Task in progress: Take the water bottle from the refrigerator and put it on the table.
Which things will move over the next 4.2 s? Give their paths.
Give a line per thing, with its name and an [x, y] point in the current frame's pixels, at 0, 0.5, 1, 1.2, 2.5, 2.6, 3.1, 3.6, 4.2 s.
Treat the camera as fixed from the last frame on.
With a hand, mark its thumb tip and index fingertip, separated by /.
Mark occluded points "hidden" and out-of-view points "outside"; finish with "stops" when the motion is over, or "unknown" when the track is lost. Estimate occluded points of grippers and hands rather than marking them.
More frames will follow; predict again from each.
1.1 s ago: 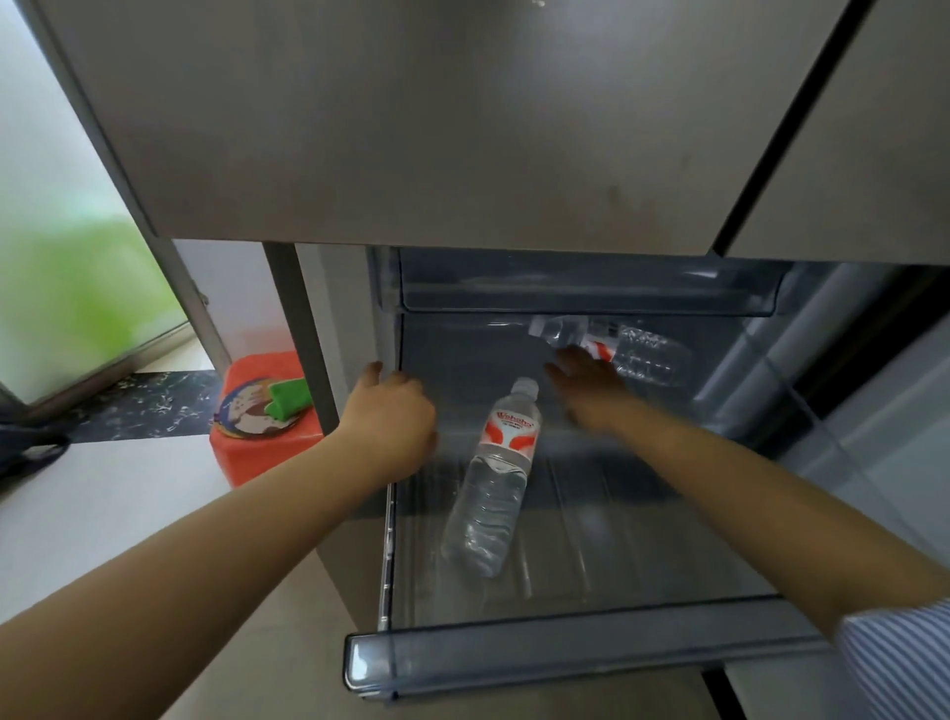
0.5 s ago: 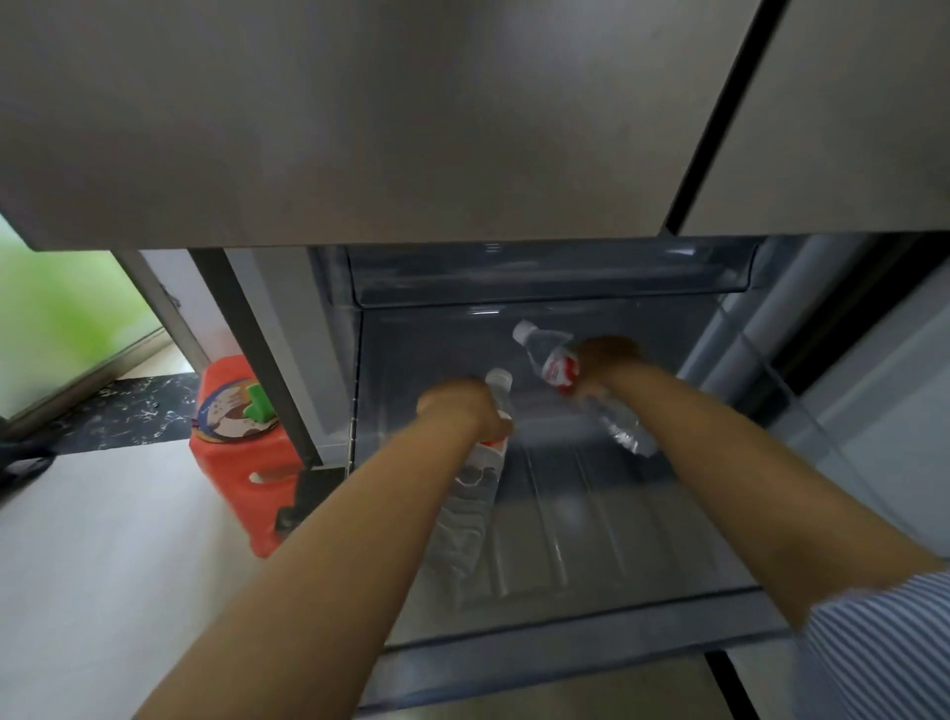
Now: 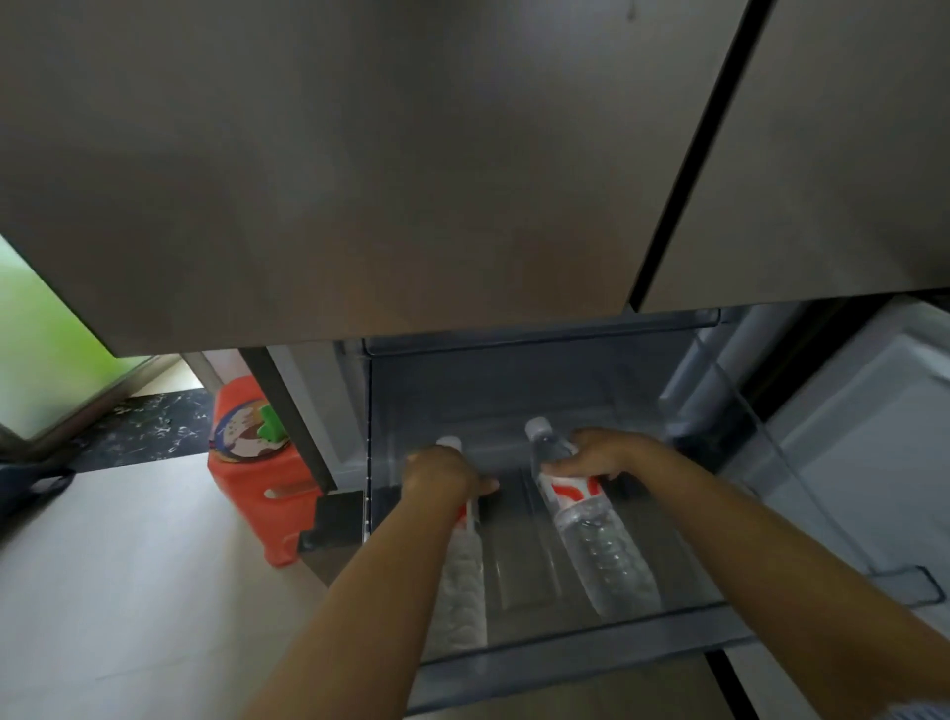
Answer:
clear water bottle with red label: [588, 520] [562, 535] outside hidden hidden hidden hidden hidden hidden
left hand: [495, 480]/[453, 474] [462, 442]/[444, 444] outside unknown
right hand: [534, 470]/[554, 474] [488, 481]/[495, 469] [222, 440]/[284, 398] unknown

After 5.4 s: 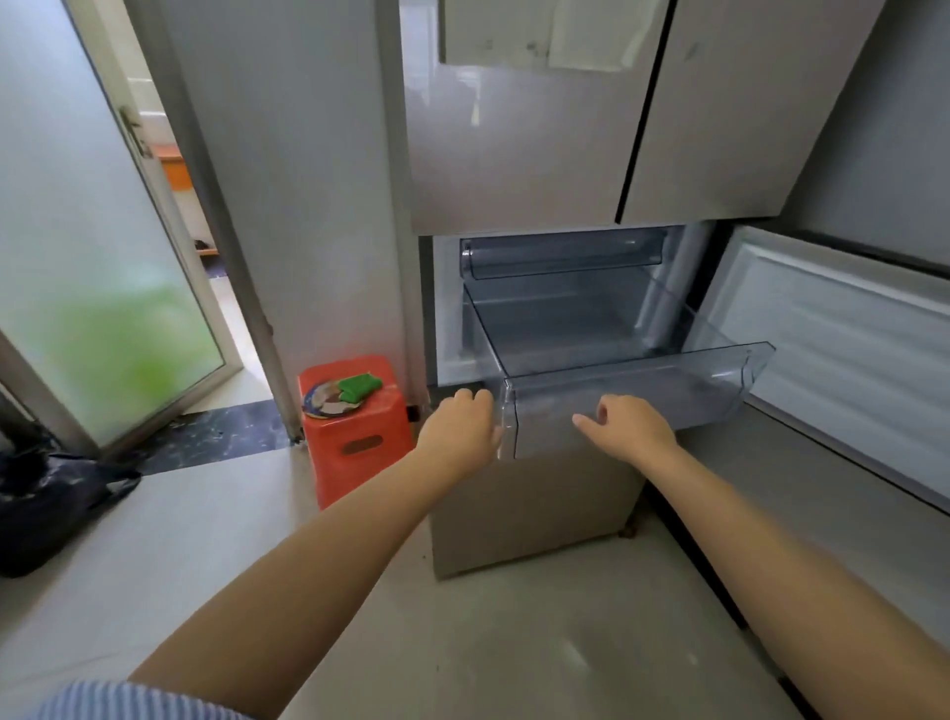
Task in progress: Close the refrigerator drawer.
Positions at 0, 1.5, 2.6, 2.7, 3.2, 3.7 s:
clear plastic refrigerator drawer: [609, 364] [568, 291] [458, 307] stops
refrigerator compartment door with white lining: [839, 356] [839, 356] [905, 413] [896, 423] [713, 420] [604, 338]
left hand: [497, 422]/[479, 408] [546, 316]/[547, 299] outside outside [856, 383]/[785, 377] [533, 301]/[505, 250]
right hand: [574, 414]/[596, 424] [629, 297]/[634, 299] outside outside [824, 357]/[779, 332] [568, 304]/[562, 249]

